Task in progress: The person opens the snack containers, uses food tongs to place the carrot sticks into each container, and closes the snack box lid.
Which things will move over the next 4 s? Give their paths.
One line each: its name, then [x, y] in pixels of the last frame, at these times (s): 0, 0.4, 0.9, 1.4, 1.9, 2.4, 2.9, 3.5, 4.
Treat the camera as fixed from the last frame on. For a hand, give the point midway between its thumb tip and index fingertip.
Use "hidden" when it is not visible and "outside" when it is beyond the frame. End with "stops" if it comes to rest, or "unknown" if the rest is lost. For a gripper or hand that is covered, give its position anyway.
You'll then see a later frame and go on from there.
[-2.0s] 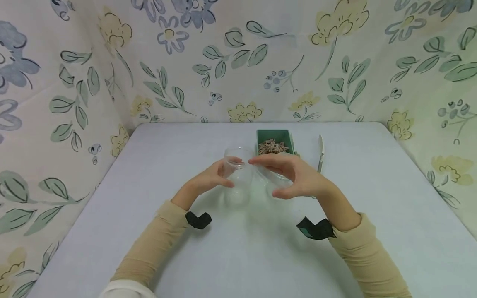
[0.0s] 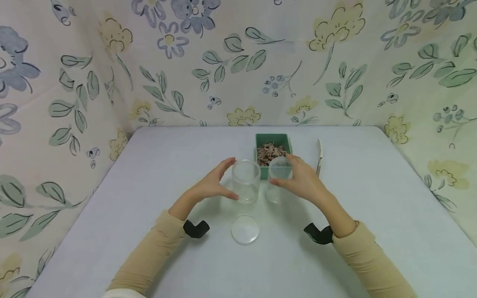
clear plastic jar: [278, 181] [279, 202] [271, 217] [254, 186] [255, 183] [258, 212] [273, 199] [291, 194] [286, 185]
clear round lid: [281, 168] [287, 185] [281, 200] [269, 175] [271, 175] [280, 194] [310, 187] [309, 230] [280, 230]
left hand: [236, 177] [237, 177] [262, 212] [250, 187] [248, 186] [253, 212] [270, 199] [287, 191] [283, 186]
right hand: [280, 167] [282, 183] [279, 200] [274, 166] [265, 174] [276, 194] [308, 185] [297, 235] [276, 233]

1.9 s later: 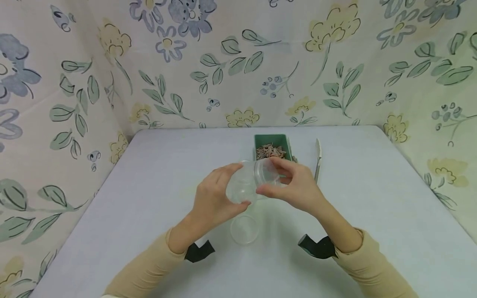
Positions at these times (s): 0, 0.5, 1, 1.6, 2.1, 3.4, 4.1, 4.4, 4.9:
clear plastic jar: [244, 180] [244, 180] [244, 180] [244, 180] [244, 180] [244, 180] [243, 181] [243, 180] [235, 171]
clear plastic jar: [251, 183] [254, 212] [270, 199] [289, 194] [285, 185] stops
clear round lid: [269, 175] [277, 194] [307, 187] [308, 230] [280, 230] stops
white-tipped metal tongs: [317, 168] [317, 168] [317, 168] [317, 168] [317, 168] [317, 168] [308, 176] [310, 167] [318, 150]
left hand: [246, 186] [251, 213] [269, 199] [285, 192] [282, 186] [245, 211] [242, 178] [244, 178] [234, 171]
right hand: [263, 175] [273, 194] [304, 184] [295, 234] [276, 233] [330, 151] [312, 160] [315, 160] [321, 147]

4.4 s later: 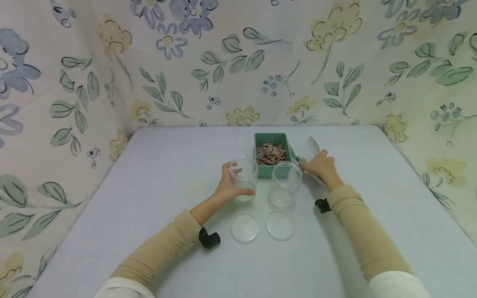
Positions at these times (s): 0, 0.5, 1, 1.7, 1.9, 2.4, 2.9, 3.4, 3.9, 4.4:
clear plastic jar: [244, 178] [236, 169] [229, 163] [232, 167] [232, 167] [232, 167] [232, 167] [232, 164] [234, 157] [241, 150]
white-tipped metal tongs: [312, 165] [319, 147] [310, 149] [303, 150] [300, 150] [296, 151] [298, 151] [299, 151] [303, 149] [308, 143]
bunch of brownish snack sticks: hidden hidden hidden hidden hidden hidden [271, 152] [273, 150] [277, 145] [282, 136]
left hand: [244, 176] [234, 170] [227, 166] [229, 169] [229, 169] unknown
right hand: [314, 159] [321, 146] [306, 150] [293, 148] [292, 147] [290, 150] [291, 152] [293, 152] [303, 155] [307, 151]

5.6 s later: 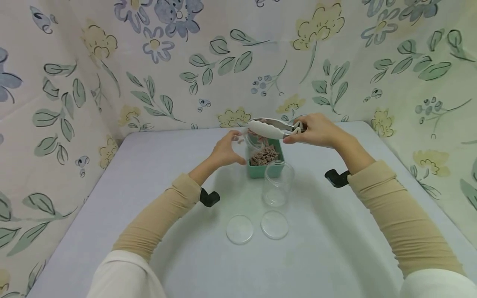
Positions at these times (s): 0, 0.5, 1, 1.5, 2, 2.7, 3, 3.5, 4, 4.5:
clear plastic jar: [249, 144] [247, 145] [246, 146] [244, 147] [241, 149] [231, 159] stops
white-tipped metal tongs: [290, 130] [284, 132] [284, 134] [286, 142] [292, 136] [282, 142] [277, 144] [278, 146] [279, 146] [286, 144]
bunch of brownish snack sticks: [262, 123] [258, 123] [258, 124] [258, 139] hidden hidden hidden hidden hidden hidden
left hand: [243, 147] [245, 148] [243, 146] [244, 147] [238, 151] [228, 160] stops
right hand: [291, 138] [282, 139] [283, 143] [287, 148] [292, 141] [277, 141] [273, 145] [276, 150] [274, 145] [281, 146]

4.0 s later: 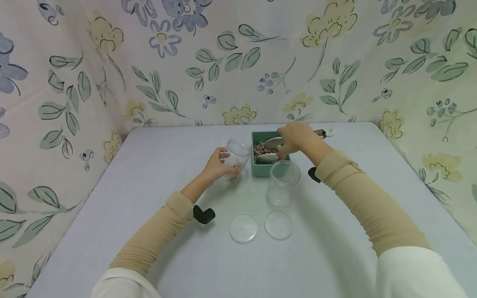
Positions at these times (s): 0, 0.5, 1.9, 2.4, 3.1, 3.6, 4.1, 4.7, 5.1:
clear plastic jar: [236, 158] [235, 159] [244, 150] [243, 155] [231, 155] [230, 161] [235, 161] stops
white-tipped metal tongs: [285, 145] [292, 144] [295, 140] [289, 143] [304, 129] [293, 131] [287, 136] [286, 144] [289, 147]
bunch of brownish snack sticks: [264, 150] [267, 147] [257, 141] [247, 154] [238, 165] [232, 173] [234, 174] stops
left hand: [232, 160] [232, 160] [243, 153] [244, 156] [229, 153] [229, 157] [234, 159] stops
right hand: [280, 144] [287, 145] [293, 145] [287, 146] [299, 131] [289, 133] [284, 140] [285, 146] [285, 148]

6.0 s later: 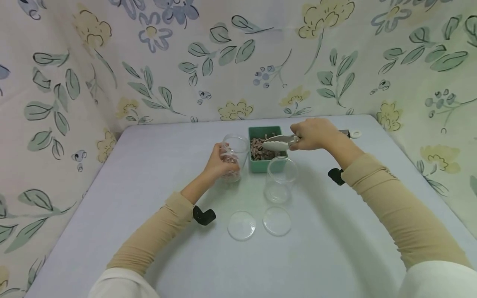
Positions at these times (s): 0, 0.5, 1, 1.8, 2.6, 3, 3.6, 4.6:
clear plastic jar: [234, 158] [235, 159] [229, 157] [235, 150] [244, 142] [244, 144] [233, 160] [236, 164]
white-tipped metal tongs: [297, 141] [291, 136] [278, 136] [295, 133] [291, 125] [283, 125] [298, 108] [288, 129]
bunch of brownish snack sticks: [232, 171] [232, 172] [227, 170] [230, 159] [237, 147] hidden hidden hidden
bunch of brownish snack sticks: hidden hidden [261, 146] [265, 137] [258, 128] [241, 145] [238, 170] [239, 174]
left hand: [233, 155] [233, 157] [228, 156] [231, 151] [243, 144] [243, 145] [231, 157] [234, 162]
right hand: [295, 144] [282, 138] [272, 136] [290, 135] [291, 128] [279, 127] [291, 110] [282, 132]

